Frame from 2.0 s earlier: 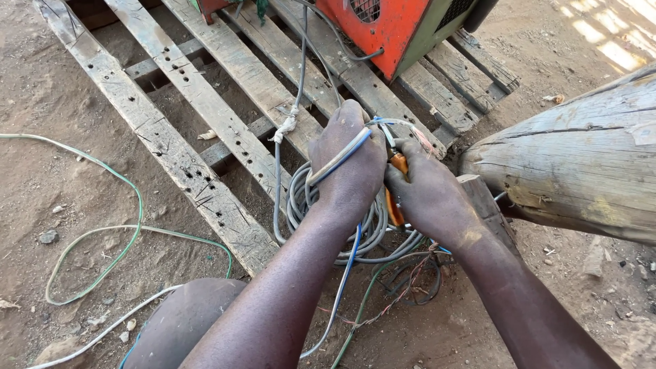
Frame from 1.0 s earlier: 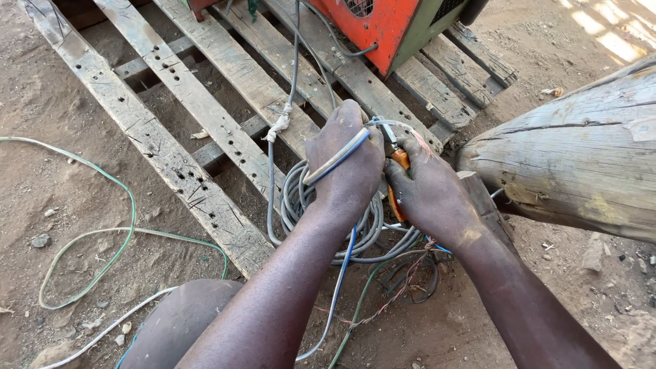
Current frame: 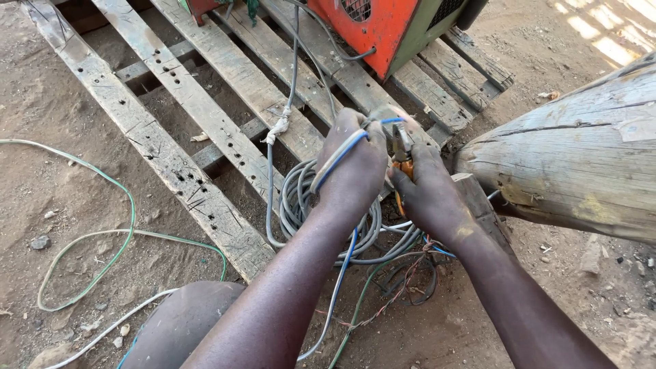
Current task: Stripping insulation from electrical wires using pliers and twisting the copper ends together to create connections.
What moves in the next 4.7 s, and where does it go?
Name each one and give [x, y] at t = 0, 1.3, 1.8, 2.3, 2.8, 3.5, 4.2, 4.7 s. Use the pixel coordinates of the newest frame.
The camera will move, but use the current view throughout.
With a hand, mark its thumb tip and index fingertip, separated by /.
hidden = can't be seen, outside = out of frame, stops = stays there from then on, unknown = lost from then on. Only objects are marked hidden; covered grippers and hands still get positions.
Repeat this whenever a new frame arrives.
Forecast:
orange-handled pliers: [404, 164] [468, 156] [435, 175] [434, 160] [441, 164] [418, 180] [415, 165] [388, 161]
blue and white twin wire: [341, 157] [335, 142] [328, 143] [326, 141] [340, 149] [336, 146] [341, 150] [328, 152]
left hand: [377, 124]/[372, 138] [428, 147]/[425, 157] [412, 143]/[417, 160] [403, 126]/[393, 143] [405, 129]/[405, 143] [390, 124]/[398, 140] [397, 142]/[405, 159] [375, 145]/[380, 163]
right hand: [390, 171]/[399, 163] [427, 135]/[426, 149] [412, 149]/[406, 169] [413, 138]/[414, 166] [422, 135]/[426, 162] [392, 188]/[386, 194] [392, 176]/[412, 172] [388, 185]/[400, 160]

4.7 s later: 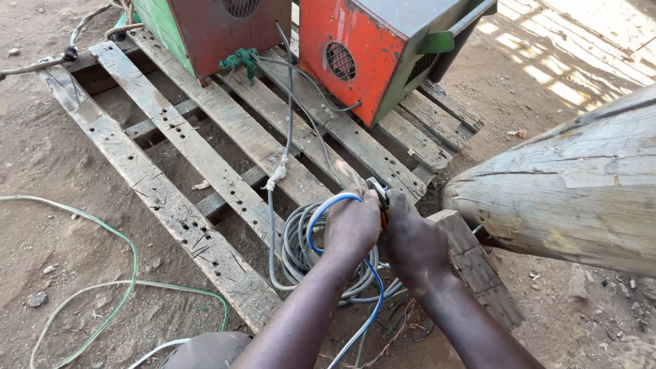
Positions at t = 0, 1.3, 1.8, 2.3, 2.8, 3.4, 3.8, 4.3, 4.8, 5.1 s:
orange-handled pliers: [382, 205] [393, 200] [400, 205] [396, 207] [387, 215] [390, 201] [393, 192] [395, 180] [443, 197] [429, 205]
blue and white twin wire: [330, 201] [327, 186] [328, 188] [331, 188] [334, 190] [325, 209] [466, 276] [322, 230] [337, 214] [328, 212]
left hand: [371, 193]/[376, 208] [374, 181]/[380, 189] [381, 188]/[379, 196] [385, 192]/[382, 198] [391, 178]/[386, 213] [350, 197]/[358, 218] [423, 220]/[424, 227] [378, 209]/[405, 220] [400, 195]/[389, 203] [388, 189]/[387, 193]
right hand: [384, 227]/[394, 204] [392, 218]/[406, 197] [387, 217]/[409, 213] [389, 219]/[413, 203] [390, 216]/[401, 197] [365, 213]/[365, 194] [353, 194]/[357, 189] [388, 210]/[396, 194] [426, 209]/[421, 191] [420, 209]/[428, 197]

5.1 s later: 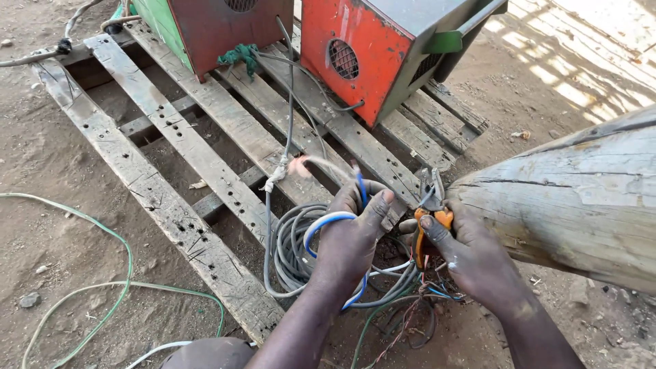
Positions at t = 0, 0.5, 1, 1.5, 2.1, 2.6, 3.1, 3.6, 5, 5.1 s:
orange-handled pliers: [433, 213] [431, 222] [460, 197] [466, 198] [403, 227] [398, 228] [402, 226] [385, 227] hidden hidden
blue and white twin wire: [328, 219] [332, 221] [343, 235] [345, 235] [327, 226] [324, 224] [327, 228] [328, 226] [314, 234] [314, 233]
left hand: [391, 196]/[390, 201] [381, 207]/[388, 211] [414, 222]/[421, 224] [413, 227]/[417, 228] [381, 209]/[386, 224] [381, 218]/[385, 230] [378, 215]/[387, 218] [381, 204]/[370, 226] [345, 208]/[345, 236] [346, 207]/[345, 234]
right hand: [424, 217]/[432, 203] [420, 228]/[440, 232] [423, 211]/[444, 195] [425, 211]/[448, 191] [410, 250]/[418, 199] [389, 244]/[387, 209] [392, 236]/[397, 212] [381, 242]/[391, 219] [353, 238]/[353, 220] [354, 238]/[354, 221]

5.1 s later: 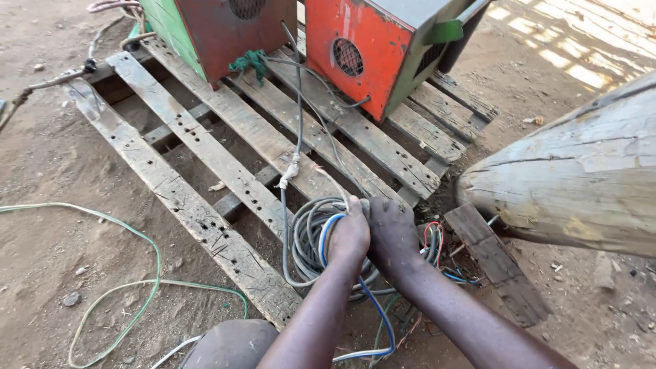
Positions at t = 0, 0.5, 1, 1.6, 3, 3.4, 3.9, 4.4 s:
orange-handled pliers: hidden [431, 234] [399, 173] [451, 173] [428, 227] [436, 228] [440, 217] [398, 235]
blue and white twin wire: [329, 225] [478, 317] [329, 233] [331, 233] [342, 204] [334, 201] [330, 196] [322, 199]
left hand: [358, 198]/[359, 225] [382, 208]/[381, 201] [383, 205]/[387, 247] [394, 193]/[374, 227] [409, 177]/[409, 184] [384, 172]/[386, 184] [382, 168]/[385, 173] [366, 161]/[354, 173]
right hand: [368, 229]/[367, 213] [389, 196]/[399, 199] [389, 187]/[400, 185] [426, 157]/[427, 159] [402, 214]/[396, 210] [386, 204]/[386, 194] [398, 189]/[399, 178] [376, 199]/[374, 199]

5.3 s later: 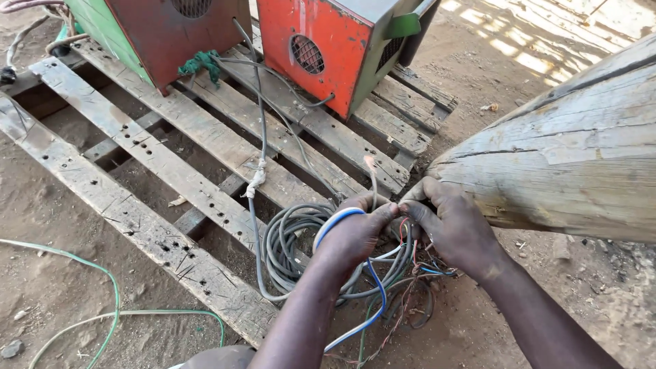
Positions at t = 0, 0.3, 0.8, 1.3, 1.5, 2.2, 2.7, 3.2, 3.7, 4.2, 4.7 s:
blue and white twin wire: [338, 218] [344, 225] [336, 224] [371, 225] [375, 226] [366, 222] [401, 251] [425, 335] [434, 346] [446, 353] [447, 353]
left hand: [396, 208]/[399, 216] [398, 205]/[401, 209] [386, 203]/[389, 209] [424, 212]/[428, 213] [429, 218]/[434, 218] [422, 208]/[424, 216] [437, 227]/[434, 237] [421, 362]/[406, 359] [449, 270]/[447, 268] [458, 281]/[458, 279] [456, 273]/[454, 272]
right hand: [402, 200]/[407, 212] [407, 189]/[411, 205] [400, 193]/[399, 195] [439, 189]/[447, 220] [433, 208]/[438, 219] [445, 182]/[441, 211] [452, 235]/[446, 226] [471, 330]/[466, 323] [461, 309]/[459, 305] [463, 312]/[464, 308] [466, 317]/[465, 313]

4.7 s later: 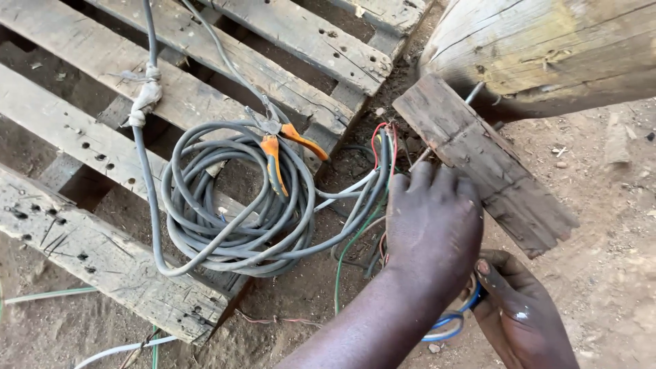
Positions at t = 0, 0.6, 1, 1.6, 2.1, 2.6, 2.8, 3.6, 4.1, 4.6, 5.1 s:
blue and white twin wire: [451, 323] [448, 307] [437, 308] [378, 340] [358, 347] [441, 289] [427, 294] [382, 308] [472, 277] [476, 274] [465, 296]
left hand: [462, 206]/[460, 204] [457, 209]/[457, 206] [460, 213]/[459, 209] [462, 225]/[461, 222] [465, 218]/[462, 217] [466, 218]/[466, 214] [456, 230]/[457, 225] [464, 227]/[460, 221] [476, 227]/[461, 211] [472, 220]/[462, 219] [470, 207]/[463, 212]
right hand: [482, 268]/[479, 263] [478, 255]/[487, 252] [472, 249]/[480, 245] [477, 241]/[481, 229] [472, 234]/[469, 220] [471, 229]/[474, 215] [475, 234]/[464, 203] [477, 221]/[464, 213] [480, 219]/[468, 210] [481, 219]/[470, 218] [477, 225]/[475, 208]

